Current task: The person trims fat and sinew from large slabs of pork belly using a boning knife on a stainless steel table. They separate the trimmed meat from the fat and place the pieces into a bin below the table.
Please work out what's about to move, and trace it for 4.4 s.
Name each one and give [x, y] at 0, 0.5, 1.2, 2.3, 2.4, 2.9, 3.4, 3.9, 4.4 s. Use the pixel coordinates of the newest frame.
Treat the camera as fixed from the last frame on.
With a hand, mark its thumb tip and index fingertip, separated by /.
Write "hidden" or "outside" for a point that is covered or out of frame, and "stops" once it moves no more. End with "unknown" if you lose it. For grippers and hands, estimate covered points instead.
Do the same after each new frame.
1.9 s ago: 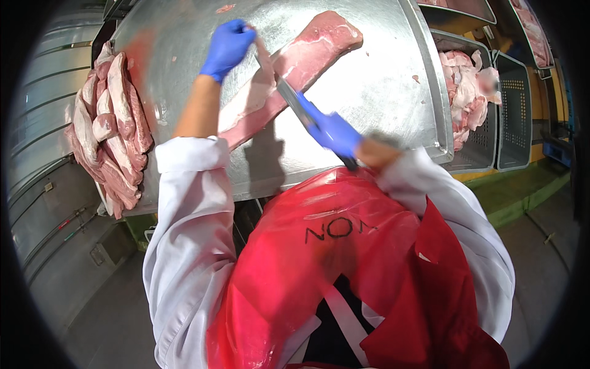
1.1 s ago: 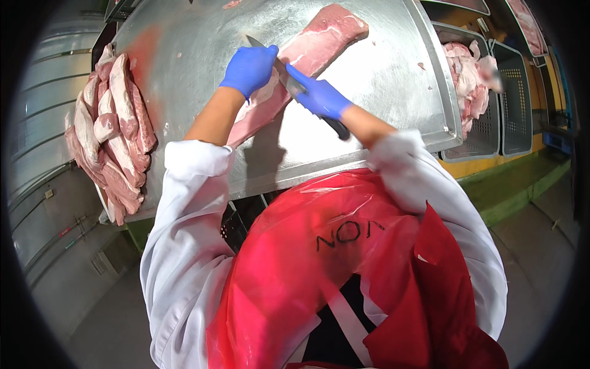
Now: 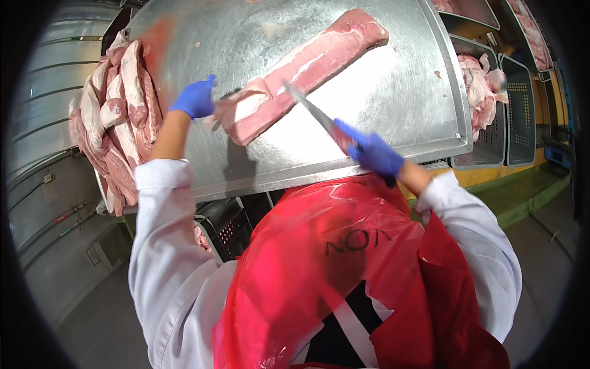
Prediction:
black-handled knife: [334, 131] [290, 115] [275, 143] [249, 149] [270, 116] [347, 15] [347, 82] [355, 130] [348, 62]
long pink pork slab: [302, 72] [302, 72] [302, 72] [302, 72] [302, 72] [306, 74] [308, 80] [303, 81] [313, 63]
wide strip of pork fat: [238, 100] [251, 97] [228, 102] outside [517, 22] hidden hidden hidden hidden
left hand: [219, 100]/[215, 81] [248, 80]/[249, 68] [212, 78]/[213, 70] unknown
right hand: [345, 147]/[336, 120] [294, 119]/[287, 93] [273, 142]/[265, 115] [251, 157]/[225, 125] [280, 129]/[262, 94] [353, 25]/[349, 3] [352, 96]/[350, 67] [366, 147]/[361, 115] [348, 77]/[353, 49]

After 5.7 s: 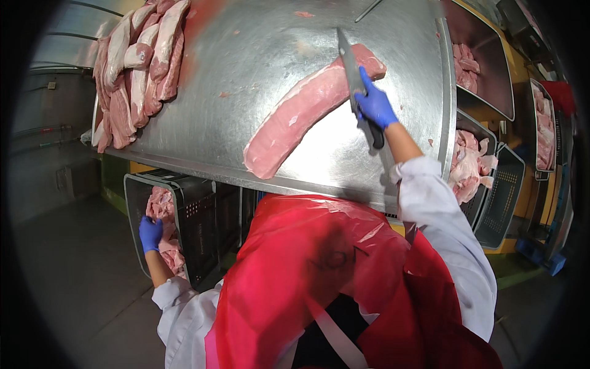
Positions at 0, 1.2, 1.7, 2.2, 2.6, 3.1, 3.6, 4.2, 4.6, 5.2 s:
black-handled knife: [357, 88] [397, 123] [348, 67] [341, 89] [331, 81] [343, 101] [347, 107] [341, 144] [340, 106] [317, 157]
long pink pork slab: [307, 103] [340, 115] [334, 115] [331, 112] [328, 110] [323, 106] [319, 102] [315, 99] [320, 122] [320, 122]
long narrow strip of fat and sinew: hidden [318, 114] [314, 109] [315, 106] [312, 105] [310, 100] [303, 99] [298, 95] [302, 115] [282, 128]
left hand: [155, 220]/[151, 218] [339, 80]/[334, 83] [332, 77]/[331, 81] [329, 77]/[330, 82] [325, 74]/[326, 79] [328, 68]/[329, 73] [333, 68]/[334, 72] [301, 59]/[302, 59] [293, 110]/[299, 101] [291, 89]/[287, 81]
right hand: [357, 94]/[362, 69] [390, 138]/[410, 112] [351, 81]/[355, 54] [347, 98]/[345, 74] [334, 90]/[335, 70] [348, 107]/[342, 84] [352, 115]/[344, 92] [351, 154]/[344, 127] [342, 121]/[346, 94] [325, 163]/[315, 137]

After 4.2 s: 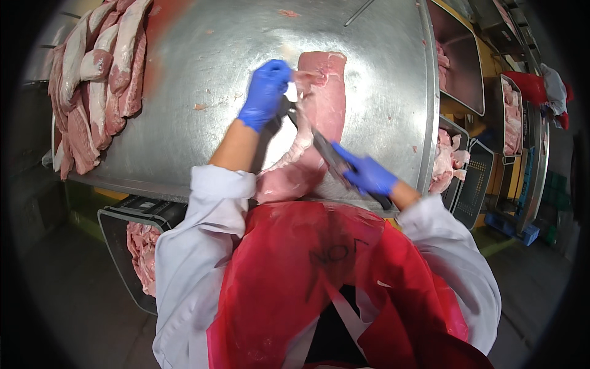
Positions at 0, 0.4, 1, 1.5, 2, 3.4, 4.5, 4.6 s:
black-handled knife: [334, 161] [329, 120] [309, 174] [296, 203] [276, 208] [380, 187] [403, 152] [400, 150]
long pink pork slab: [320, 127] [312, 140] [312, 140] [312, 140] [312, 140] [356, 106] [498, 90] [498, 90]
long narrow strip of fat and sinew: [302, 125] [291, 133] [300, 172] [291, 322] [142, 278] hidden [181, 310] [181, 310]
left hand: [290, 72]/[291, 72] [275, 123]/[280, 113] [288, 113]/[283, 103] [230, 171]/[230, 152] [114, 361]/[108, 353] [354, 52]/[349, 49] [419, 134]/[419, 104] [397, 146]/[396, 115]
right hand: [345, 171]/[335, 142] [333, 137]/[334, 107] [318, 180]/[304, 154] [304, 208]/[283, 182] [295, 214]/[276, 195] [382, 206]/[389, 181] [396, 173]/[409, 150] [394, 173]/[406, 149]

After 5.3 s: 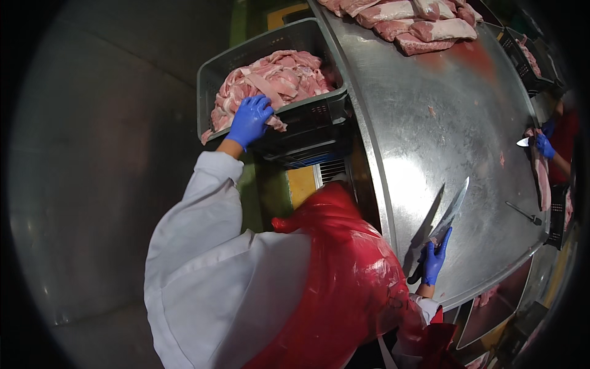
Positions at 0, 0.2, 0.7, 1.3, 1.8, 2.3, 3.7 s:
black-handled knife: [441, 231] [433, 232] [413, 223] [401, 166] [387, 178] [421, 225] [436, 207]
long narrow strip of fat and sinew: [263, 111] [268, 96] [246, 85] [234, 75] hidden hidden hidden
pork slab with white fat cap: hidden hidden hidden hidden hidden outside [370, 12]
left hand: [267, 122]/[272, 109] [271, 107]/[277, 94] [268, 65]/[274, 48] [244, 117]/[251, 93] [320, 89]/[335, 64] [330, 59]/[325, 51] [359, 23]/[362, 24]
right hand: [429, 243]/[450, 230] [422, 243]/[443, 231] [403, 236]/[425, 222] [395, 181]/[413, 160] [383, 191]/[402, 168] [406, 239]/[429, 230] [422, 215]/[440, 214]

